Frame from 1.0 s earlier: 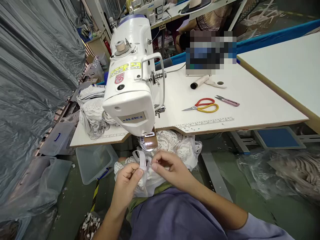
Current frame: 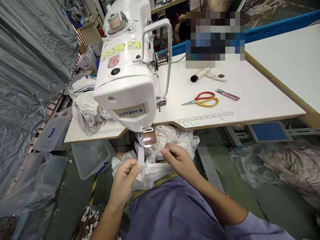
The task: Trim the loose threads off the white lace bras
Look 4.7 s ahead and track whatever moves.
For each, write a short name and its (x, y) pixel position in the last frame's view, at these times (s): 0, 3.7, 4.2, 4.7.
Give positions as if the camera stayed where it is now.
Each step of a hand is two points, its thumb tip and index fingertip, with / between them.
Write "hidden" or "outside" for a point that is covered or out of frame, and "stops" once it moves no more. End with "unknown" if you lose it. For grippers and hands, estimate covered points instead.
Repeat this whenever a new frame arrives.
white lace bra: (146, 173) hidden hidden (117, 167)

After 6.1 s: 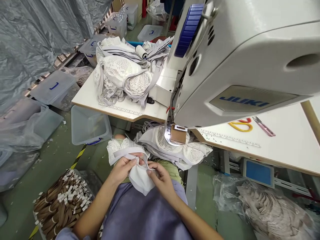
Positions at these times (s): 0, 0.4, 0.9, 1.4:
white lace bra: (139, 173) (141, 176) (136, 158) (139, 156)
left hand: (137, 158)/(142, 156) (133, 154)/(140, 153) (132, 148)/(134, 149) (140, 154)/(141, 154)
right hand: (148, 170)/(146, 170) (150, 171)/(151, 174) (148, 166)/(152, 163) (152, 156)/(151, 160)

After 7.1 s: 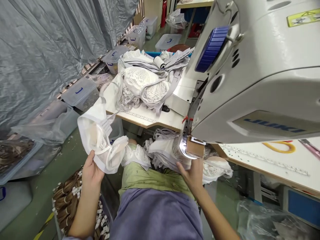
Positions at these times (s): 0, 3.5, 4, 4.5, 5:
white lace bra: (102, 140) (160, 176) (146, 172) (150, 173) (152, 174)
left hand: (94, 151)/(96, 142) (122, 166)/(128, 146) (140, 177)/(147, 154) (144, 181)/(150, 157) (145, 181)/(151, 159)

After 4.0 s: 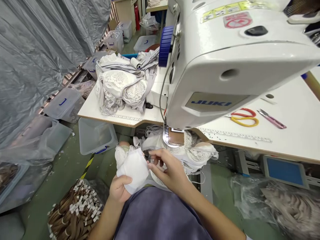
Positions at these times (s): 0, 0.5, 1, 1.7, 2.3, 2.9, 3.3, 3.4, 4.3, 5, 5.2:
white lace bra: (136, 171) (139, 171) (141, 172) (151, 170) (162, 180) (162, 179) (162, 178) (163, 178) (161, 177) (163, 171) (163, 169)
red and yellow scissors: (242, 117) (242, 117) (242, 117) (242, 117) (242, 117) (242, 117) (242, 117) (242, 117) (242, 117) (249, 108) (242, 121)
left hand: (131, 178)/(137, 153) (135, 180)/(140, 156) (136, 181)/(141, 157) (139, 181)/(141, 184) (151, 160)/(152, 167) (152, 159)/(146, 172) stops
right hand: (151, 163)/(149, 156) (149, 161)/(148, 156) (157, 154)/(155, 159) (155, 158)/(154, 161) (155, 167)/(156, 169) (154, 167)/(156, 169) (154, 165)/(156, 166) (154, 164)/(156, 166) (155, 164)/(158, 165) (250, 111)/(242, 104) (240, 123)/(241, 120)

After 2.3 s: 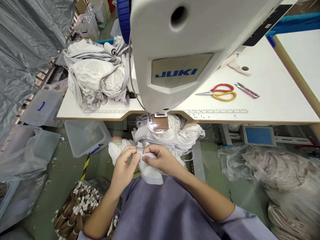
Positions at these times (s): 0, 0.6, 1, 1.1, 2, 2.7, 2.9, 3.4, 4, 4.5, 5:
white lace bra: (150, 168) (150, 167) (150, 167) (151, 166) (150, 166) (153, 159) (153, 157) (151, 155) stops
red and yellow scissors: (220, 93) (220, 93) (220, 93) (220, 93) (220, 93) (227, 82) (220, 96) (166, 163) (163, 156) stops
left hand: (138, 152)/(140, 158) (138, 150)/(134, 164) (139, 150)/(133, 164) (139, 150)/(134, 164) (139, 148)/(135, 161) unknown
right hand: (143, 157)/(144, 159) (141, 158)/(144, 159) (141, 155)/(144, 156) (141, 155)/(144, 156) (142, 155)/(146, 155) (226, 86)/(219, 81) (219, 99)/(219, 96) (169, 168)/(167, 158) (167, 161)/(165, 153) stops

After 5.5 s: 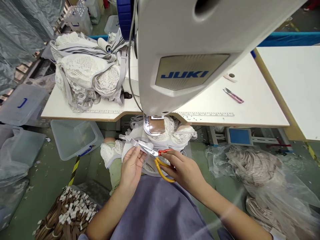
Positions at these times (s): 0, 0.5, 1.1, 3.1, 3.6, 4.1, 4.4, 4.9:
white lace bra: (146, 157) (147, 156) (146, 156) (215, 174) (216, 164) (163, 136) (161, 137) (161, 137)
red and yellow scissors: (160, 159) (160, 159) (166, 161) (215, 101) stops
left hand: (140, 146)/(139, 146) (139, 147)/(138, 146) (137, 146)/(137, 146) (188, 204)/(178, 172) (131, 157)/(142, 150) (129, 143)/(132, 133) (122, 160)/(122, 150) (110, 154)/(113, 153)
right hand: (162, 163)/(160, 156) (162, 164)/(160, 158) (167, 163)/(166, 155) (222, 195)/(192, 161) unknown

